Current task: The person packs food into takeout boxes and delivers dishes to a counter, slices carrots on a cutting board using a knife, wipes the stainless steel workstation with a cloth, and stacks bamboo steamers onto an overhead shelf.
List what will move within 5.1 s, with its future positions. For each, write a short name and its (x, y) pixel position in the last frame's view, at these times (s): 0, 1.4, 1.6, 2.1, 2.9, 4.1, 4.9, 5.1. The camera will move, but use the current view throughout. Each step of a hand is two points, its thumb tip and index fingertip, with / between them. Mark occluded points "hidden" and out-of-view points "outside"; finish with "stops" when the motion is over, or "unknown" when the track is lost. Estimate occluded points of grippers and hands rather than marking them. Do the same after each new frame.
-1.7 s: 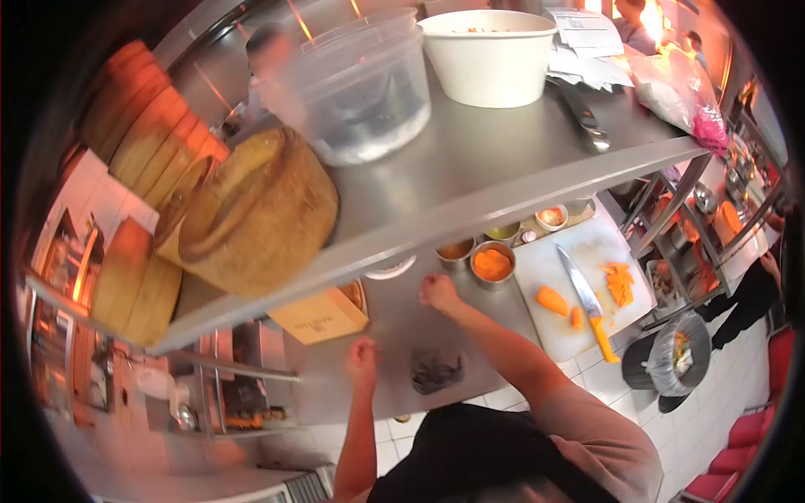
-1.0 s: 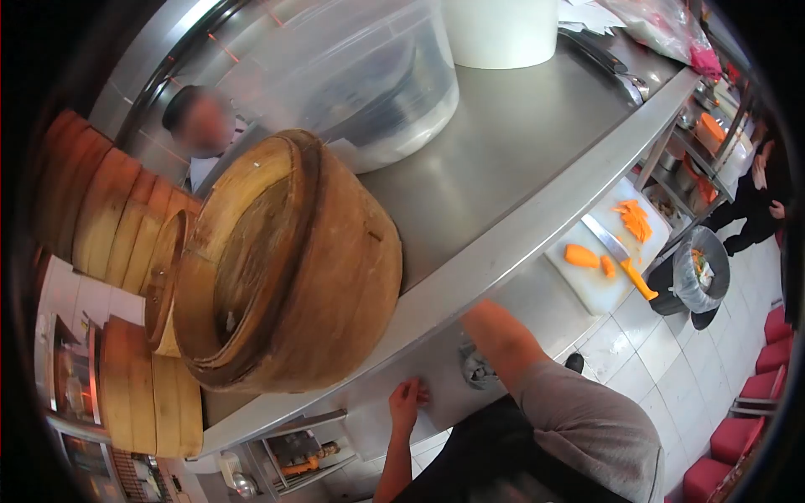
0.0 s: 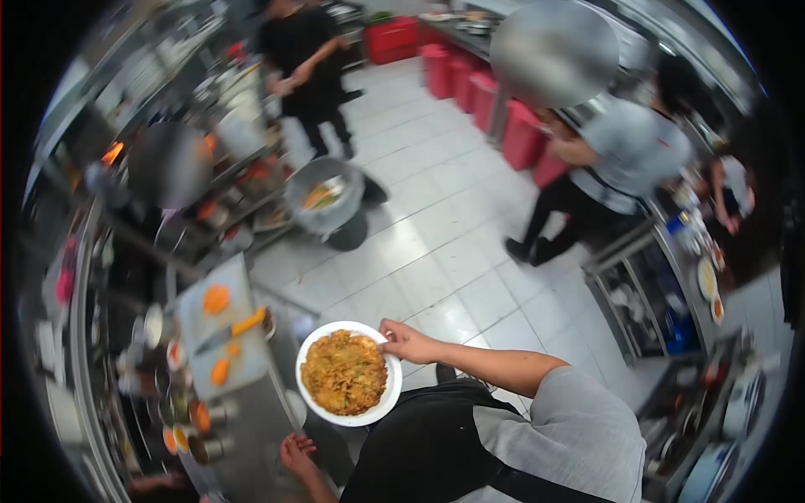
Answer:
white plate with omelette: (348, 373) (619, 364) (646, 330) (658, 302) stops
brown takeout box with omelette: outside outside outside outside outside outside outside (189, 502)
left hand: (288, 434)/(295, 431) (415, 330)/(414, 331) (410, 386)/(406, 383) (410, 400)/(406, 399) (311, 501)/(316, 499) outside (210, 469)/(211, 462) (214, 456)/(216, 448)
right hand: (378, 348)/(381, 341) (609, 390)/(609, 395) (638, 349)/(637, 354) (608, 357)/(607, 356) (398, 403)/(404, 401) outside (217, 501)/(220, 499) (209, 482)/(211, 478)

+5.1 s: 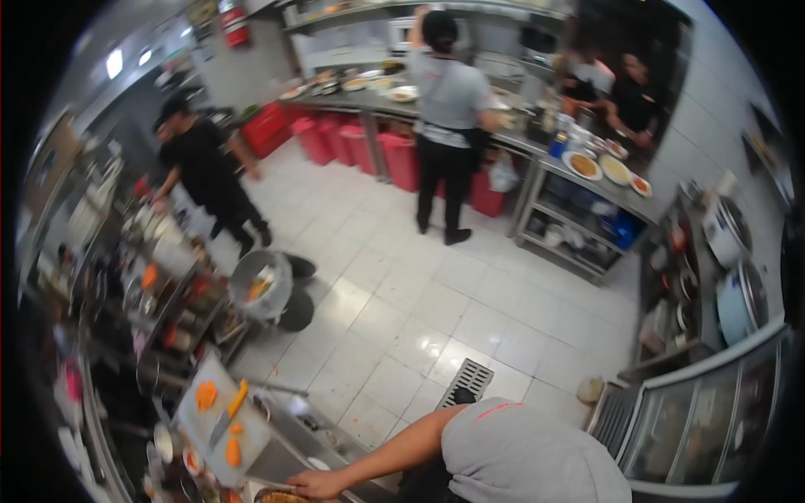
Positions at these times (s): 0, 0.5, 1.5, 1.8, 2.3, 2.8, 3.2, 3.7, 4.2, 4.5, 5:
brown takeout box with omelette: (279, 494) (390, 347) (351, 163) (340, 140) (337, 111) (348, 92) (354, 86) stops
left hand: (294, 443)/(291, 437) (335, 360)/(332, 356) (333, 181)/(333, 183) (322, 157)/(322, 159) (326, 123)/(327, 125) (337, 93)/(341, 97) (329, 96)/(337, 101) (332, 97)/(338, 104) (342, 98)/(344, 100) (340, 94)/(343, 98) (335, 93)/(338, 99)
right hand: (294, 492)/(295, 490) (411, 317)/(409, 319) (384, 169)/(383, 175) (368, 146)/(369, 154) (360, 110)/(361, 117) (370, 97)/(370, 101) (373, 99)/(371, 103) (370, 96)/(373, 94) (373, 96)/(374, 94) (373, 100)/(374, 98) (360, 114)/(362, 115)

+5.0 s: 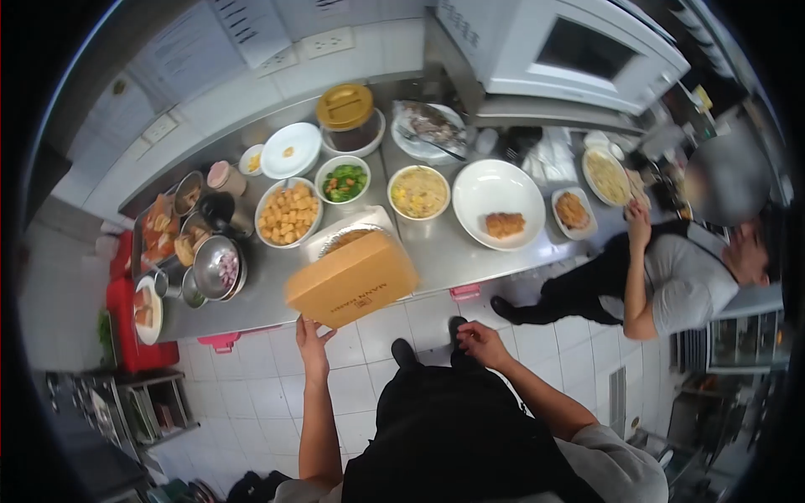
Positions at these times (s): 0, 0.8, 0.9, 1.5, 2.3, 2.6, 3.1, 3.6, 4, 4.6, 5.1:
brown takeout box with omelette: (352, 270) (357, 304) stops
left hand: (303, 315)/(311, 308) (436, 400)/(431, 392) (510, 385)/(504, 381) (558, 396)/(557, 392) (665, 500)/(666, 492) outside/(665, 499) (673, 489)/(675, 493) (661, 501)/outside outside outside outside
right hand: (461, 336)/(458, 330) (541, 453)/(542, 450) (548, 470)/(546, 468) (564, 467)/(560, 470) outside (629, 496)/(627, 494) (652, 484)/(648, 481) outside outside outside outside

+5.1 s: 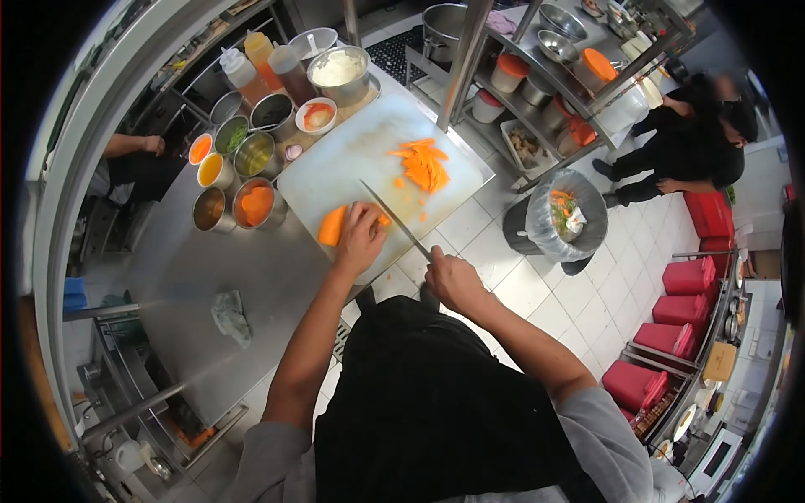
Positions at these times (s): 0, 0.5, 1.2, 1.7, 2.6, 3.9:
orange-handled chef's knife: (405, 230) (414, 244) (388, 215) (401, 228) (393, 213) (385, 207)
right hand: (430, 272)/(438, 260) (442, 288)/(448, 276) (415, 256)/(419, 246) (427, 275)/(434, 263) (418, 253)/(423, 243) (406, 246)/(411, 236)

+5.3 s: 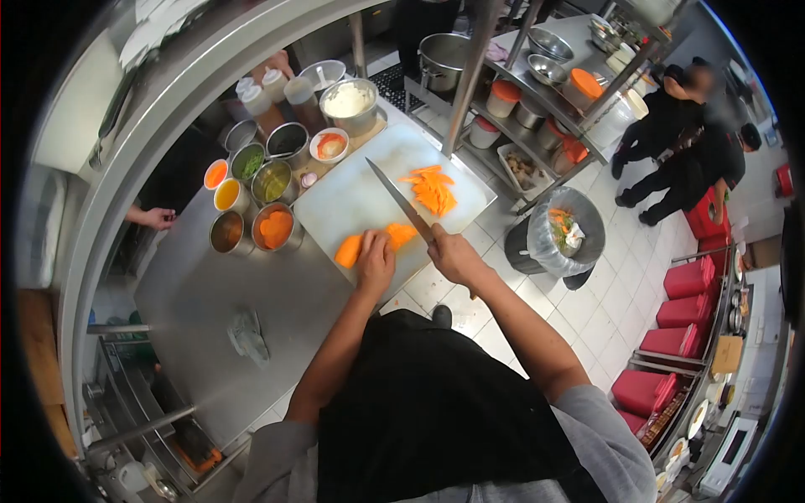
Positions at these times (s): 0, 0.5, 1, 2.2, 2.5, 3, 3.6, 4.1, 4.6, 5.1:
orange-handled chef's knife: (410, 211) (454, 246) (477, 273) (507, 279) (500, 276) (470, 199) (403, 207) (405, 209) stops
small carrot piece: (399, 234) (403, 236) (408, 190) hidden hidden hidden hidden hidden hidden hidden
carrot scraps: hidden hidden hidden hidden hidden hidden hidden (412, 253) (452, 276) (484, 294)
left hand: (389, 247)/(390, 236) (391, 246)/(400, 226) (408, 202)/(399, 190) (456, 243)/(441, 213) (453, 243)/(444, 223) (436, 246)/(436, 235) (418, 261)/(419, 252) (422, 303)/(436, 306) (405, 285)/(419, 276) (480, 279)/(488, 286)
right hand: (431, 248)/(438, 240) (474, 284)/(479, 284) (493, 312)/(498, 314) (517, 312)/(520, 318) (514, 312)/(517, 317) (491, 237)/(496, 219) (426, 232)/(422, 208) (441, 248)/(436, 225) (413, 290)/(404, 266) (512, 341)/(512, 336)

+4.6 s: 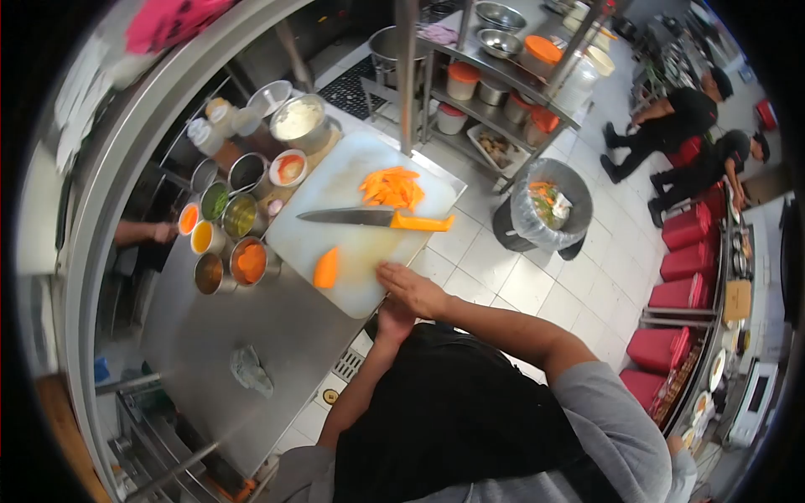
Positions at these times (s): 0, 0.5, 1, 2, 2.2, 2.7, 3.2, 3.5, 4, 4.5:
orange-handled chef's knife: (377, 219) (377, 219) (377, 219) (377, 219) (377, 219) (377, 219) (370, 215) (373, 218) (368, 255) (382, 275)
carrot scraps: (432, 277) (470, 288) hidden hidden hidden hidden hidden hidden hidden hidden
left hand: (388, 294)/(401, 282) (465, 272)/(475, 278) (569, 267)/(566, 268) unknown
right hand: (395, 299)/(380, 277) (508, 330)/(508, 325) (444, 416)/(441, 416) (489, 404)/(491, 399) (472, 416)/(475, 414) (486, 338)/(490, 332) (415, 237)/(409, 224) (411, 237)/(404, 223) (393, 293)/(396, 277) (392, 313)/(403, 309)

